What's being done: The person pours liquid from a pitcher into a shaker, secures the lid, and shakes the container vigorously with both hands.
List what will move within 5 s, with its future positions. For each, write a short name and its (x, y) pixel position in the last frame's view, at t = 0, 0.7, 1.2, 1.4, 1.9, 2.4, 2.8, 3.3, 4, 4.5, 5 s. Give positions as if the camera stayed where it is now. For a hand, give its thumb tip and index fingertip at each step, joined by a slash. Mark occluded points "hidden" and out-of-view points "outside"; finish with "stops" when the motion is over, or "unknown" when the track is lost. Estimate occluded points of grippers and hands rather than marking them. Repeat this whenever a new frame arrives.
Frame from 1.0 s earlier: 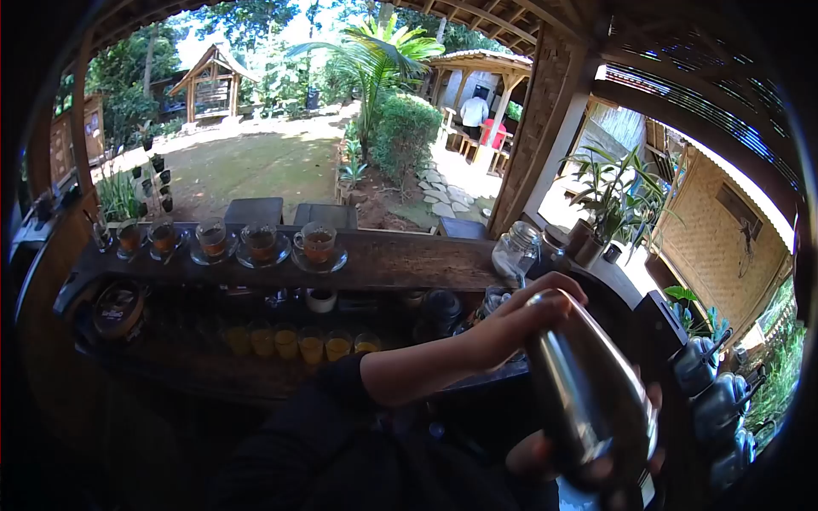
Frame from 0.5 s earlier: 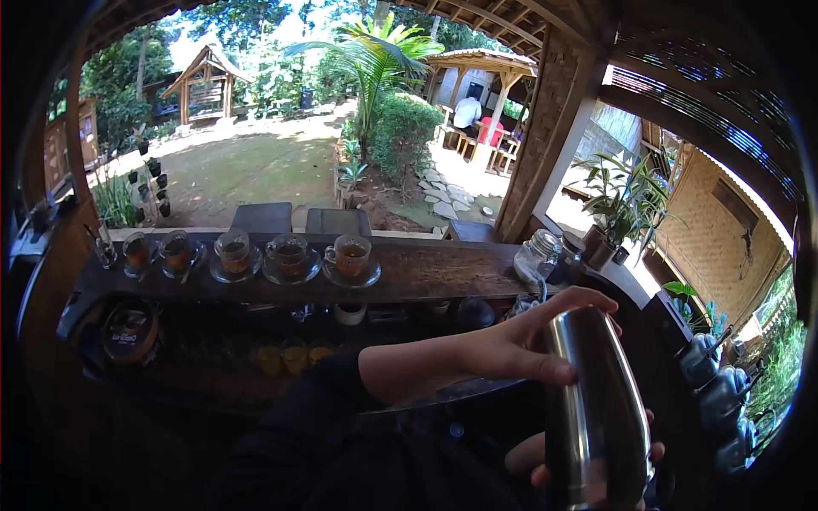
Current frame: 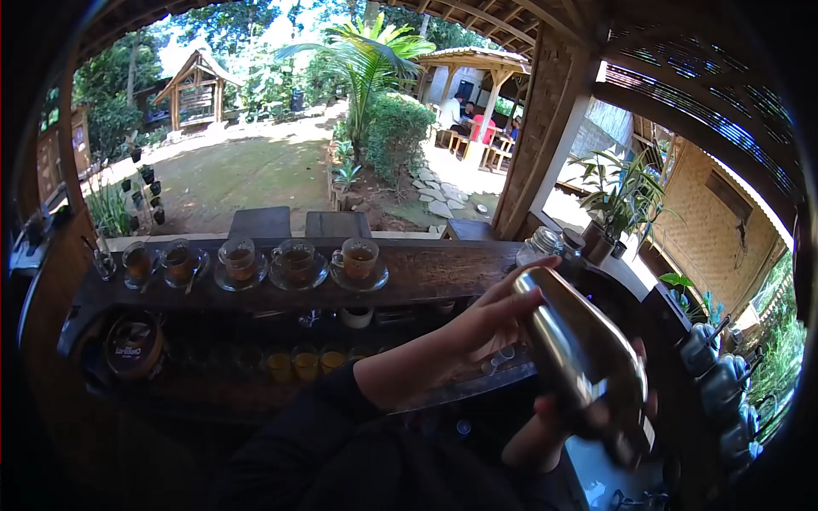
stainless steel cocktail shaker: (585, 364) (624, 391) (656, 388) (656, 341) (648, 377) (611, 382) (577, 376) (575, 361) (631, 398) (627, 377) (608, 347)
left hand: (536, 291)/(555, 265) (595, 333)/(613, 292) (638, 333)/(643, 301) (605, 310)/(602, 304) (621, 314)/(619, 284) (587, 314)/(608, 283) (552, 293)/(583, 273) (540, 280)/(561, 274) (608, 332)/(631, 312) (596, 313)/(599, 297) (561, 314)/(573, 310)
right hand: (524, 391)/(620, 418) (583, 401)/(671, 375) (615, 411)/(690, 398) (648, 374)/(704, 344) (618, 370)/(689, 375) (583, 364)/(665, 369) (567, 315)/(655, 332) (562, 350)/(639, 352) (604, 392)/(677, 384) (623, 367)/(676, 361) (588, 377)/(661, 373)

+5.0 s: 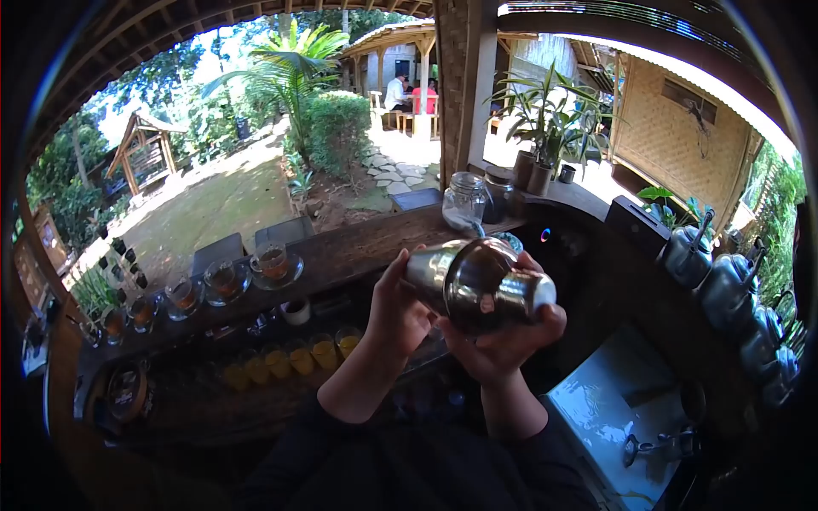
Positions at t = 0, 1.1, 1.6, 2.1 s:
stainless steel cocktail shaker: (476, 281) (352, 356) (472, 307) (510, 279)
left hand: (410, 255)/(441, 247) (320, 239)/(373, 226) (414, 246)/(446, 250) (467, 270)/(487, 274)
right hand: (438, 325)/(547, 304) (319, 359)/(384, 338) (416, 345)/(506, 274) (501, 298)/(564, 276)

